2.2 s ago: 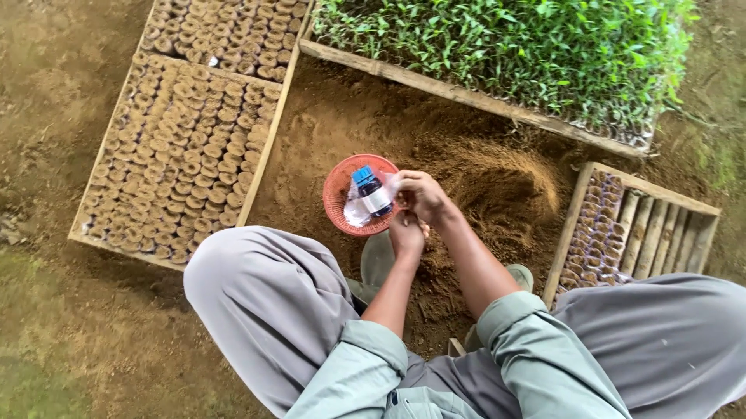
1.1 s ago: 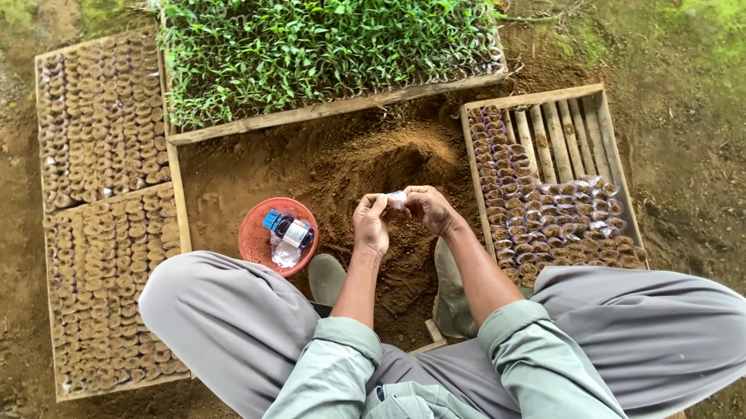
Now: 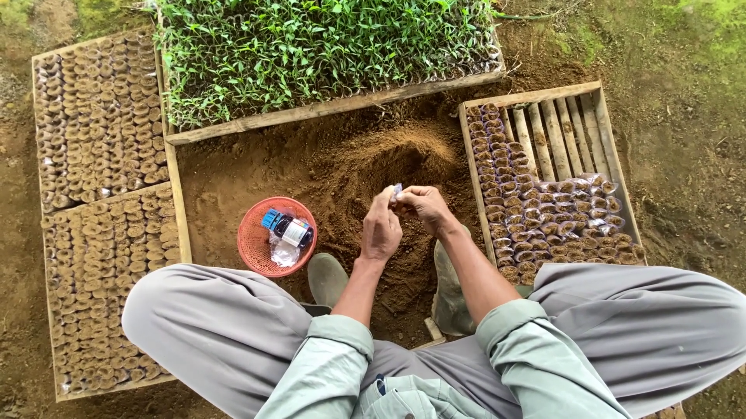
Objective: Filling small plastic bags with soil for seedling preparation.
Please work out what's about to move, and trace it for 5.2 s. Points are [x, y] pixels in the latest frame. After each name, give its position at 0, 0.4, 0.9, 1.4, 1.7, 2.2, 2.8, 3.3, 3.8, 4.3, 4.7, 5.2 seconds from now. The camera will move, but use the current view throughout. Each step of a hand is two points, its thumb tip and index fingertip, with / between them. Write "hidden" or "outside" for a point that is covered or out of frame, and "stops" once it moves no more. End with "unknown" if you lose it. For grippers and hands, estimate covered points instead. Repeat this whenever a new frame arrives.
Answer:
small clear plastic seedling bag: [395, 193] [392, 205] [385, 199] [390, 199] [390, 197] [390, 198] [387, 200] [379, 199] [373, 198] [366, 193] [362, 192] [367, 197]
left hand: [386, 211]/[393, 187] [372, 194]/[386, 207] [384, 199]/[383, 202] [385, 202]/[385, 201] [383, 200]/[383, 200] [388, 202]/[387, 201] [379, 196]/[380, 198] [372, 196]/[376, 199] [370, 197]/[367, 199] [355, 195]/[360, 193] [351, 190]/[355, 188] [359, 191]/[362, 189]
right hand: [397, 197]/[398, 198] [396, 207]/[398, 210] [392, 205]/[395, 203] [395, 201]/[398, 198] [402, 189]/[403, 192] [394, 195]/[392, 192] [390, 190]/[388, 191] [384, 209]/[384, 204] [386, 196]/[387, 191] [372, 183]/[382, 159] [382, 207]/[381, 201] [379, 171]/[375, 171]

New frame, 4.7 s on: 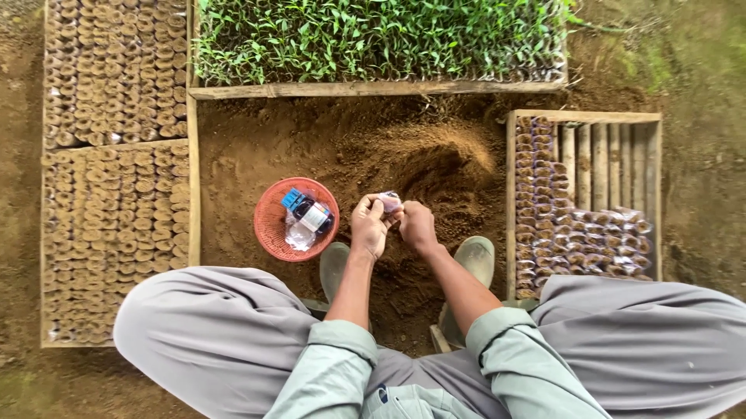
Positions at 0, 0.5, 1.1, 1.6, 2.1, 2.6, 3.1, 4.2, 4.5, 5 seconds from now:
small clear plastic seedling bag: [389, 203] [395, 210] [399, 213] [400, 210] [400, 208] [402, 210] [402, 210] [406, 209] [409, 211] [409, 203]
left hand: [377, 199]/[383, 198] [388, 202]/[391, 201] [391, 199]/[395, 202] [388, 201]/[394, 204] [387, 198]/[394, 202] [389, 199]/[395, 201] [390, 199]/[396, 201] [395, 201]/[405, 199] [401, 201]/[410, 199] [396, 196]/[414, 193]
right hand: [402, 217]/[401, 210] [419, 190]/[414, 189] [414, 203]/[408, 201] [417, 200]/[411, 196] [418, 201]/[410, 194] [421, 208]/[407, 198] [421, 209]/[405, 203] [417, 203]/[405, 197] [412, 211]/[409, 203] [412, 200]/[406, 198]

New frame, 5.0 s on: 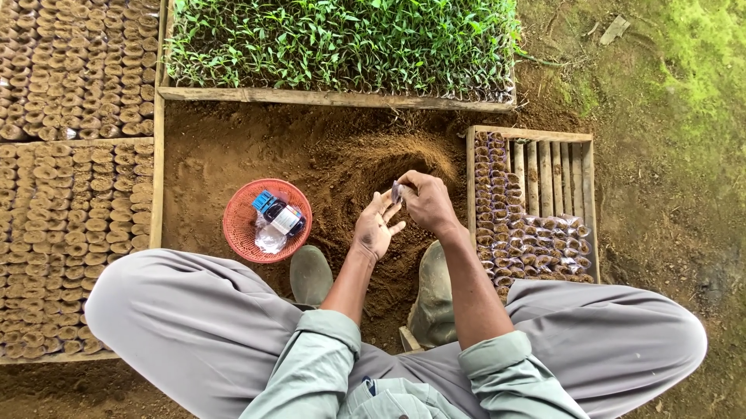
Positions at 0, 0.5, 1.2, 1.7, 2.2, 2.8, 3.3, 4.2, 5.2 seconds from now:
small clear plastic seedling bag: [396, 193] [392, 197] [392, 208] [387, 209] [381, 203] [368, 208] [379, 203] [386, 202] [395, 202]
left hand: [379, 190]/[394, 189] [387, 194]/[387, 197] [380, 202]/[387, 198] [371, 199]/[379, 202] [371, 196]/[372, 200] [355, 202]/[358, 206] [365, 194]/[367, 198] [373, 194]/[376, 198] [383, 193]/[387, 197]
right hand: [400, 190]/[394, 189] [398, 195]/[394, 188] [401, 203]/[397, 194] [396, 200]/[390, 197] [390, 191]/[386, 190] [378, 206]/[377, 190] [407, 189]/[401, 189] [405, 196]/[400, 190] [405, 183]/[402, 189]

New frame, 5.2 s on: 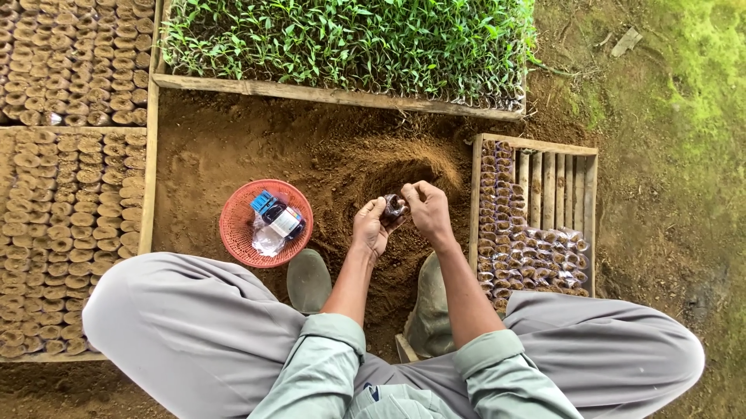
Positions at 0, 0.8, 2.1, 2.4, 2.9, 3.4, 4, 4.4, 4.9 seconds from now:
small clear plastic seedling bag: [393, 207] [393, 205] [373, 203] [367, 202] [378, 201] [381, 203] stops
left hand: [381, 196]/[384, 200] [380, 194]/[383, 198] [359, 193]/[365, 196] [354, 191]/[360, 195] [364, 191]/[370, 192] [368, 192]/[374, 193] [371, 191]/[376, 193] stops
right hand: [405, 190]/[401, 195] [388, 213]/[395, 211] [371, 211]/[377, 186] [377, 226]/[377, 200] [412, 194]/[405, 192] [405, 194]/[397, 190] stops

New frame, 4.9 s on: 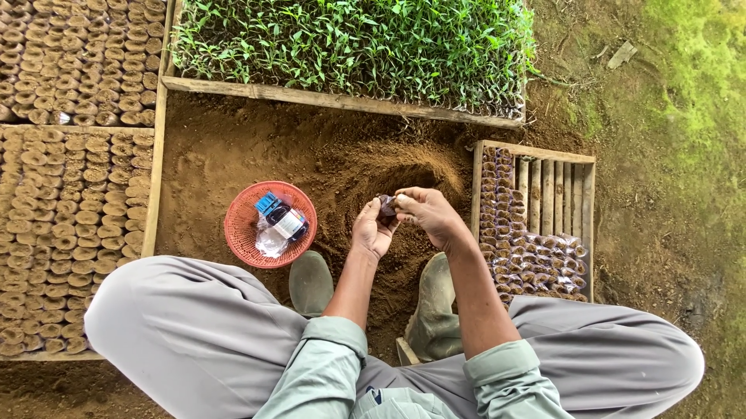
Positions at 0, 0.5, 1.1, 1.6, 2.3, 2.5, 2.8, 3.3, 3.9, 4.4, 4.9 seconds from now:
small clear plastic seedling bag: [387, 207] [377, 206] [373, 200] [385, 204] [391, 207] [392, 207] [395, 213] [404, 209] [396, 209] [393, 209] [380, 203]
left hand: [374, 197]/[378, 200] [363, 196]/[368, 197] [357, 191]/[364, 190] [371, 194]/[378, 192] [377, 196]/[384, 196] [379, 195]/[387, 196] [385, 196]/[395, 201] [382, 191]/[393, 196] [382, 195]/[395, 191] [377, 193]/[389, 188] [360, 192]/[375, 185]
right hand: [402, 196]/[398, 193] [395, 220]/[406, 216] [369, 232]/[366, 228] [409, 194]/[402, 191] [411, 205]/[401, 190] [407, 204]/[404, 187] [399, 209]/[393, 199] [411, 209]/[405, 201] [400, 201]/[406, 192] [395, 199]/[405, 191] [369, 239]/[382, 233]

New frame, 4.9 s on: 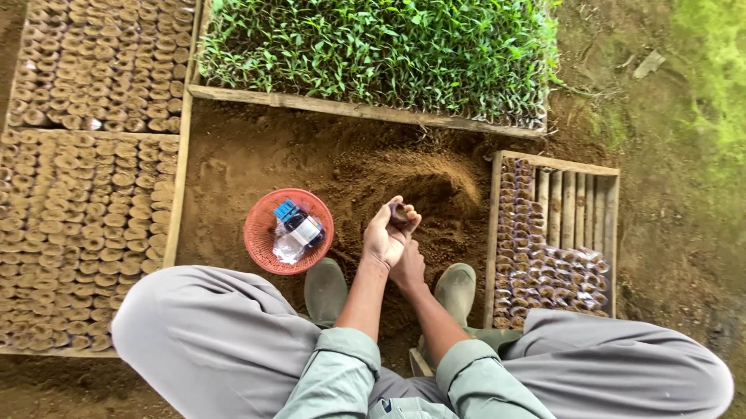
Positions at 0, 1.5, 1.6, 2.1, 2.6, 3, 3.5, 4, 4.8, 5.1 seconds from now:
small clear plastic seedling bag: [401, 216] [421, 219] [422, 220] [427, 219] [424, 212] [430, 216] [427, 219] [429, 221] [438, 219] [434, 225]
left hand: [382, 205]/[396, 198] [405, 204]/[421, 200] [408, 204]/[422, 199] [419, 209]/[430, 201] [408, 203]/[423, 197] [418, 207]/[427, 195] [412, 203]/[430, 198] [411, 202]/[429, 199] [415, 205]/[432, 200] [419, 210]/[431, 208]
right hand: [389, 252]/[402, 246] [440, 212]/[438, 204] [433, 210]/[437, 201] [444, 208]/[446, 206] [444, 214]/[440, 217] [440, 218]/[443, 215] [435, 211]/[441, 206] [425, 209]/[433, 204] [437, 217]/[453, 198] [430, 224]/[443, 201]

